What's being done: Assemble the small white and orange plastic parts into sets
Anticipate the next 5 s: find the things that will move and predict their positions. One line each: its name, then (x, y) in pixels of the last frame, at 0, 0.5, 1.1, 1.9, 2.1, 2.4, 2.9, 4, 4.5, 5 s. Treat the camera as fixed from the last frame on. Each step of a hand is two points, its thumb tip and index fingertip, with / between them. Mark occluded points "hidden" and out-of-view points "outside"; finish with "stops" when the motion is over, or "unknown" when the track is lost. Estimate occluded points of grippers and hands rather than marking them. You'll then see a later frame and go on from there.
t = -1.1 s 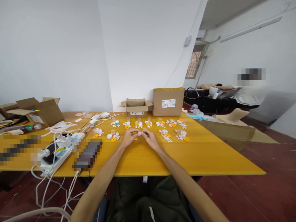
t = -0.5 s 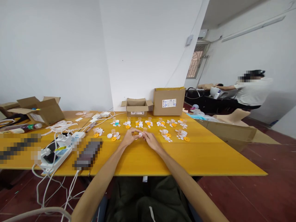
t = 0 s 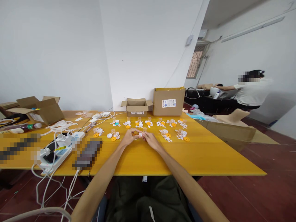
left hand: (141, 136)/(142, 133) (141, 137)/(142, 134) (141, 135)/(142, 133) (142, 136)/(143, 133) (141, 135)/(142, 132) (141, 135)/(141, 133) (142, 138)/(143, 138) (142, 140)/(142, 134) (137, 139)/(139, 135) (136, 138)/(138, 136)
right hand: (141, 132)/(142, 140) (140, 132)/(142, 140) (141, 132)/(142, 139) (141, 131)/(142, 140) (142, 130)/(143, 139) (146, 130)/(146, 134) (148, 132)/(148, 135) (149, 134)/(148, 135) (147, 134)/(147, 135) (145, 132)/(142, 133)

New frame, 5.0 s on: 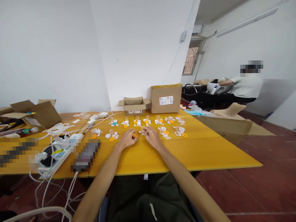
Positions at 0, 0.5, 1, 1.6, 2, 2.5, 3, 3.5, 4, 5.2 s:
orange plastic disc: (135, 135) (135, 136) (135, 135) (131, 130) (132, 131) (135, 132) (136, 131) stops
left hand: (134, 138)/(137, 136) (136, 138)/(138, 136) (137, 136)/(138, 135) (132, 131)/(134, 129) (131, 134)/(134, 131) (134, 134)/(135, 130) (133, 133)/(137, 130) (135, 137)/(136, 136) (136, 139)/(136, 137) (138, 139)/(138, 137)
right hand: (143, 131)/(141, 132) (140, 135)/(136, 137) (140, 135)/(136, 136) (138, 136)/(136, 138) (138, 136)/(136, 139) (142, 133)/(138, 134) (141, 136)/(133, 135) (141, 136)/(136, 134) (140, 135)/(136, 136) (138, 137)/(137, 139)

